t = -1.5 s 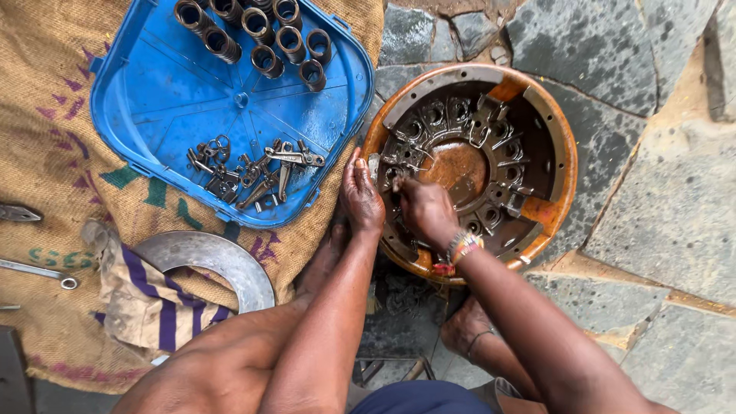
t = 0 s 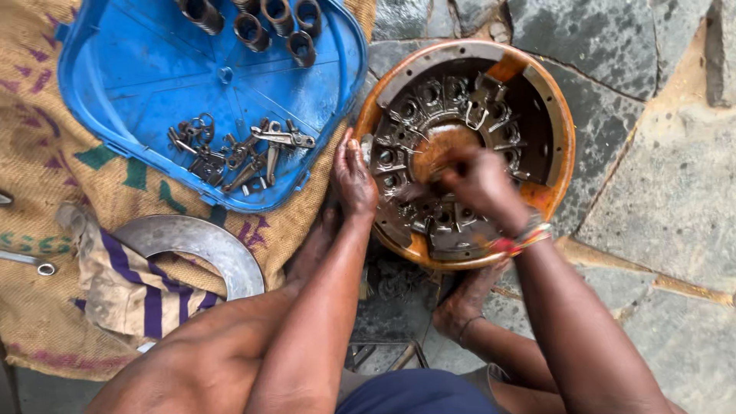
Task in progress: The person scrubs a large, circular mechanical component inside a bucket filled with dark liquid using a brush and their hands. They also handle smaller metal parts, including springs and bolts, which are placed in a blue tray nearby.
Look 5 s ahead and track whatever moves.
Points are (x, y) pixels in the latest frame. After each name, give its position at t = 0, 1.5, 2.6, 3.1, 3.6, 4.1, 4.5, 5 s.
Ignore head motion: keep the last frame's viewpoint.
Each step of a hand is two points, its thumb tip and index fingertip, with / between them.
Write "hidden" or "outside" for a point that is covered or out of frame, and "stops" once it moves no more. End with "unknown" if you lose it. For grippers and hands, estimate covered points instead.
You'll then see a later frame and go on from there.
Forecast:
small dirty brown rag: (423, 187) (384, 165) (375, 128) (424, 237) (404, 205) (425, 210) (424, 220) (426, 231)
left hand: (351, 142)/(351, 130) (351, 144)/(351, 130) (334, 139)/(357, 120) (356, 135)/(352, 122) (367, 137)/(353, 123) stops
right hand: (444, 174)/(439, 162) (393, 170)/(393, 157) (369, 131)/(384, 138) (423, 249)/(423, 240) (416, 218)/(406, 210) (427, 227)/(425, 218) (428, 239)/(430, 204) (437, 235)/(430, 227)

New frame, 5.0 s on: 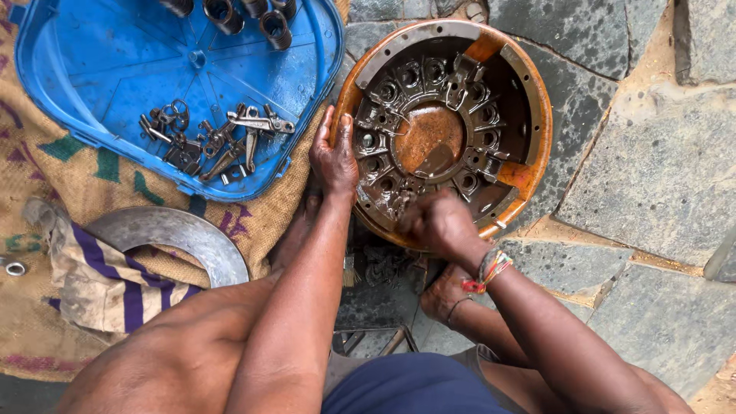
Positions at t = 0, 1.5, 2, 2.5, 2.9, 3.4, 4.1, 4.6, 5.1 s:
small dirty brown rag: (408, 216) (437, 211) (432, 233) (487, 217) (507, 196) (406, 239) (529, 163) (512, 63) (451, 144)
right hand: (419, 220)/(412, 212) (459, 241)/(439, 220) (432, 250)/(438, 240) (482, 236)/(485, 237) (506, 196)/(512, 200) (410, 243)/(414, 237) (539, 165)/(542, 162) (523, 55)/(529, 52) (468, 146)/(467, 137)

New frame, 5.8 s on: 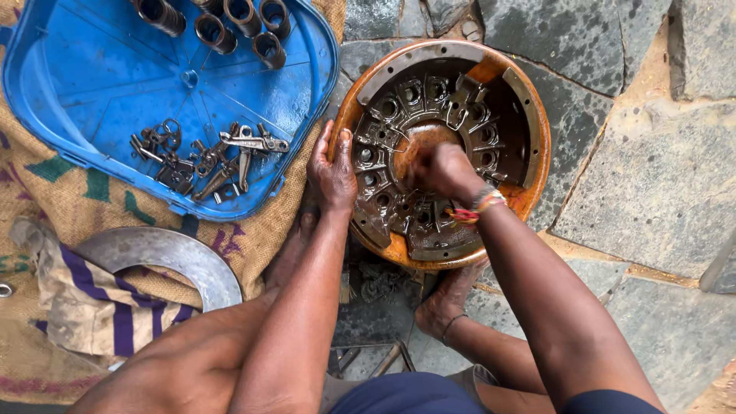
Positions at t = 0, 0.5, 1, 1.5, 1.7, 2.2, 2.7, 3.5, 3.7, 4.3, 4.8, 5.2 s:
small dirty brown rag: (414, 168) (449, 93) (455, 101) (437, 98) (440, 114) (420, 164) (426, 147) (466, 101) (464, 108) (471, 113) (483, 124) (486, 125)
right hand: (412, 165)/(416, 165) (454, 109)/(460, 92) (463, 97)/(482, 84) (440, 110)/(452, 97) (451, 137)/(454, 131) (431, 163)/(429, 174) (442, 164)/(442, 156) (469, 124)/(463, 99) (468, 121)/(466, 101) (468, 124)/(474, 109) (488, 151)/(482, 127) (490, 129)/(491, 119)

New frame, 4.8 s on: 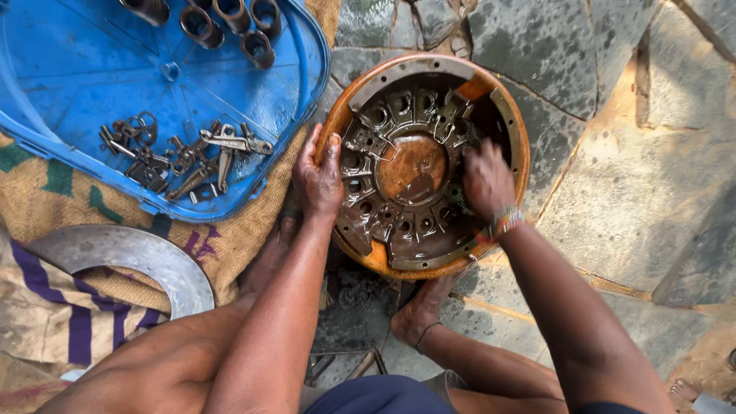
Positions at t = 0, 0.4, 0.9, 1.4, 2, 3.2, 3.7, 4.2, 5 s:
small dirty brown rag: (473, 138) (476, 139) (442, 159) (405, 181) (401, 119) stops
large round metal clutch cover: (421, 164) (420, 157) (419, 163) (418, 148) (432, 139) (416, 103) stops
left hand: (334, 137)/(318, 123) (333, 132)/(316, 118) (336, 129)/(318, 117) (334, 127)/(317, 118) (456, 237)/(454, 224) (567, 246)/(560, 223) (560, 178)/(561, 159) unknown
right hand: (478, 167)/(473, 142) (481, 145)/(483, 135) (472, 169)/(467, 167) (445, 201)/(437, 184) (678, 394)/(669, 394) (451, 313)/(448, 308) (551, 330)/(550, 327) (538, 243)/(542, 239) (482, 175)/(489, 162)

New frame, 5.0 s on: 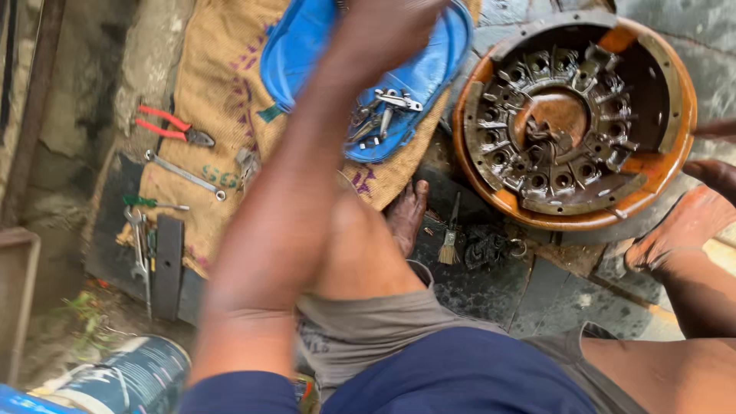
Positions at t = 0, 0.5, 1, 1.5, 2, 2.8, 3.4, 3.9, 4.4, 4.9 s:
toothbrush-style scrubbing brush: hidden hidden hidden hidden hidden (654, 261) (676, 213) outside (640, 137) (604, 149)
large round metal clutch cover: (568, 117) (568, 117) (568, 117) (568, 117) (568, 117) (589, 110) (596, 102) (596, 103) (594, 107) (599, 114)
left hand: (477, 19)/(472, 4) (265, 183)/(260, 178) (264, 242)/(257, 236) (272, 128)/(273, 137) (724, 123)/(698, 110) (575, 203)/(581, 197) (584, 197)/(589, 194) (576, 197)/(583, 194) (570, 201)/(577, 194) (587, 174)/(588, 153)

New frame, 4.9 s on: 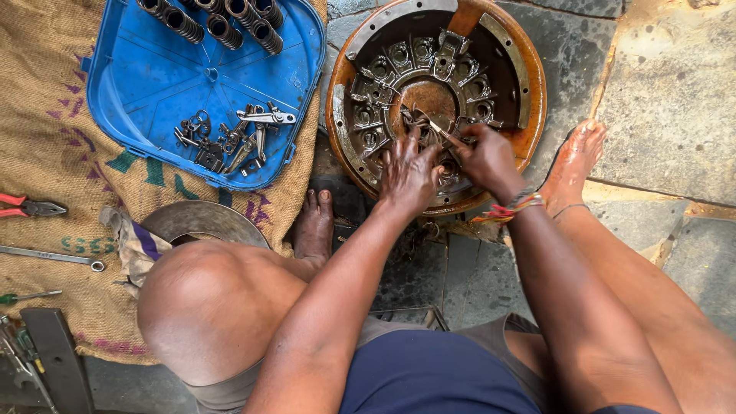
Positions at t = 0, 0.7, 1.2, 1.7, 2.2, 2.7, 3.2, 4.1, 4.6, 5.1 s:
small dirty brown rag: (414, 120) (396, 88) (385, 96) (381, 102) (388, 97) (388, 106) (395, 106) stops
toothbrush-style scrubbing brush: (449, 137) (447, 137) (440, 72) (433, 62) (426, 53) (427, 78) (443, 75) (423, 95) (407, 72) (451, 58)
large round metal clutch cover: (430, 101) (430, 101) (439, 104) (441, 104) (442, 102) (442, 110) (441, 111) (444, 114) stops
left hand: (437, 171)/(435, 147) (389, 96)/(388, 85) (385, 131)/(375, 94) (380, 124)/(375, 102) (381, 124)/(376, 100) (385, 129)/(376, 102) stops
right hand: (463, 147)/(466, 133) (454, 162)/(456, 145) (450, 106)/(446, 78) (420, 90)/(409, 67) (439, 94)/(432, 82) (442, 100)/(437, 96) (447, 111)/(437, 96) (444, 109)/(445, 118) (421, 93)/(410, 80) (466, 79)/(454, 79)

